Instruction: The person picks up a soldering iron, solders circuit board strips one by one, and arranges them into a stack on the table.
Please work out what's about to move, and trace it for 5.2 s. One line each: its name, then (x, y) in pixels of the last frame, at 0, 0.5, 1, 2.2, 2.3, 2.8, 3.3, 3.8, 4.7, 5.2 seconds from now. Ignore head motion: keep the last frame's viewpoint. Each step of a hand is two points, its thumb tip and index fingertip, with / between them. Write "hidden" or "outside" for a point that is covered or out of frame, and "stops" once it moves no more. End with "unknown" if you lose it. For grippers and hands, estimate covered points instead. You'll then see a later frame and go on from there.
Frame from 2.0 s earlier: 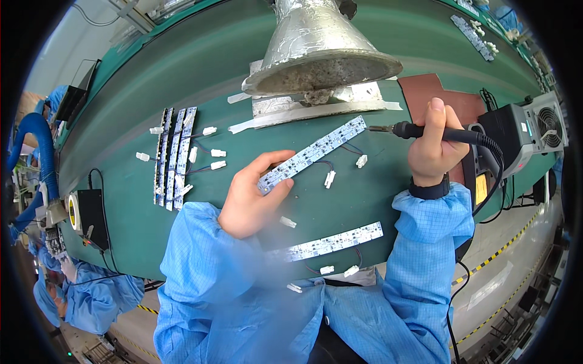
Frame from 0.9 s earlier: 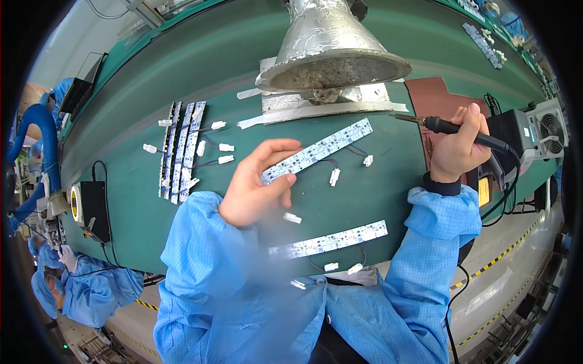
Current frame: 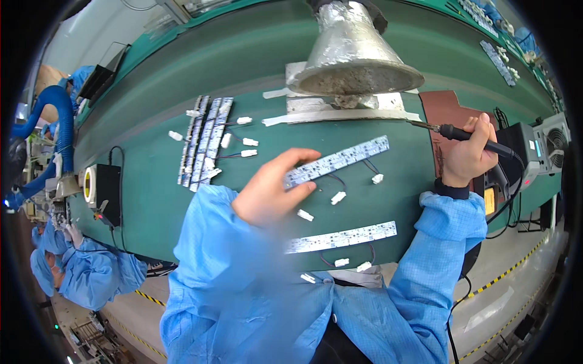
black soldering iron: (469, 136) (469, 139) (468, 140) (417, 184) (412, 183) (411, 185) (403, 190) (379, 196) (375, 196) (413, 168)
circuit board strip with wired connectors: (337, 161) (158, 146) (186, 132) stops
circuit board strip with wired connectors: (343, 238) (343, 238) (343, 238) (334, 151) (334, 151) (330, 152) stops
left hand: (309, 184)/(315, 158) (160, 185)/(156, 170) (172, 161)/(171, 149) (310, 174)/(317, 152) (309, 174)/(316, 152) (305, 176)/(314, 152) stops
right hand: (483, 119)/(468, 127) (483, 119)/(468, 132) (481, 118)/(465, 132) (427, 159)/(416, 175) (421, 161)/(412, 176) (419, 162)/(411, 177) (412, 169)/(405, 183) (378, 175)/(381, 186) (376, 175)/(380, 185) (421, 141)/(412, 164)

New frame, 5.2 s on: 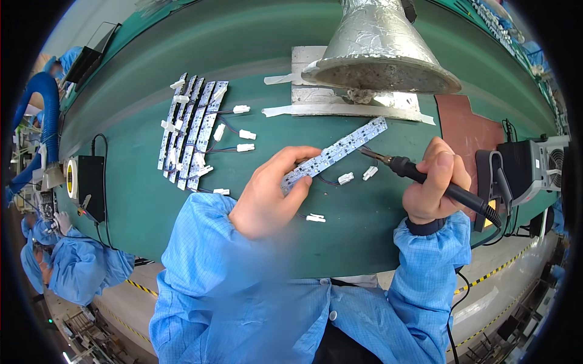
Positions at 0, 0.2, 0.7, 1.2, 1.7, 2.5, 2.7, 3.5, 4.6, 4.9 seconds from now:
black soldering iron: (431, 180) (427, 179) (427, 179) (426, 177) (452, 159) (448, 156) (450, 156) (463, 145) stops
circuit board strip with wired connectors: (334, 153) (335, 153) (335, 153) (334, 152) (333, 154) (334, 153) (333, 153) (135, 127) hidden hidden
stack of circuit board strips: (193, 133) (193, 133) (193, 133) (193, 133) (193, 133) (193, 133) (193, 133) (193, 133) (230, 25) outside
left hand: (306, 179)/(315, 154) (306, 180)/(316, 154) (306, 180)/(316, 154) (304, 178)/(315, 152) (305, 186)/(310, 160) (305, 186)/(310, 160) (304, 185)/(309, 160) (132, 168)/(134, 154) (249, 62)/(231, 25) (243, 7)/outside
right hand: (443, 153)/(429, 174) (437, 150)/(424, 173) (436, 150)/(425, 172) (440, 149)/(426, 169) (461, 132)/(442, 145) (455, 129)/(437, 140) (461, 127)/(442, 138) (482, 124)/(463, 137) (474, 125)/(457, 144) (475, 125)/(457, 142)

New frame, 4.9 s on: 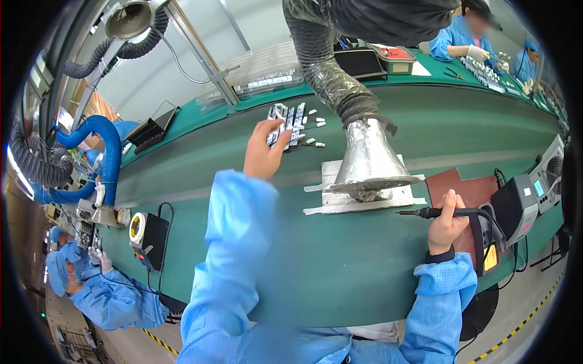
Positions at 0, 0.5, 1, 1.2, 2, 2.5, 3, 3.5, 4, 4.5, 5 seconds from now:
left hand: (289, 134)/(282, 124) outside (377, 333)/(390, 336) (373, 343)/(376, 343) (361, 341)/(348, 325) (363, 330)/(350, 316) (332, 340)/(311, 325) (303, 337)/(275, 324) (289, 335)/(257, 322) (269, 324)/(235, 312) (267, 310)/(231, 300)
right hand: (452, 192)/(442, 210) (456, 191)/(446, 205) (457, 186)/(447, 201) (458, 188)/(450, 193) (436, 187)/(430, 180) (441, 187)/(435, 183) (436, 186)/(431, 184) (430, 183)/(425, 183) (429, 183)/(425, 185) (427, 179)/(422, 183) (419, 176)/(415, 182)

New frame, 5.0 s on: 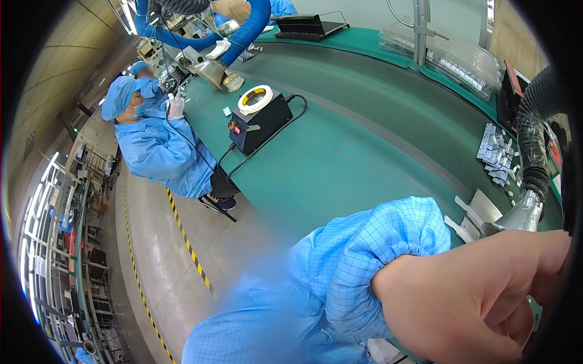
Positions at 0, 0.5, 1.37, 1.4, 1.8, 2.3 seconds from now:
black soldering iron: hidden hidden hidden hidden (507, 303) (506, 315)
right hand: (519, 276)/(514, 276) (516, 267)/(510, 269) (526, 270)/(517, 273) (525, 279)/(516, 281) (522, 302)/(510, 308) (524, 308)/(511, 313)

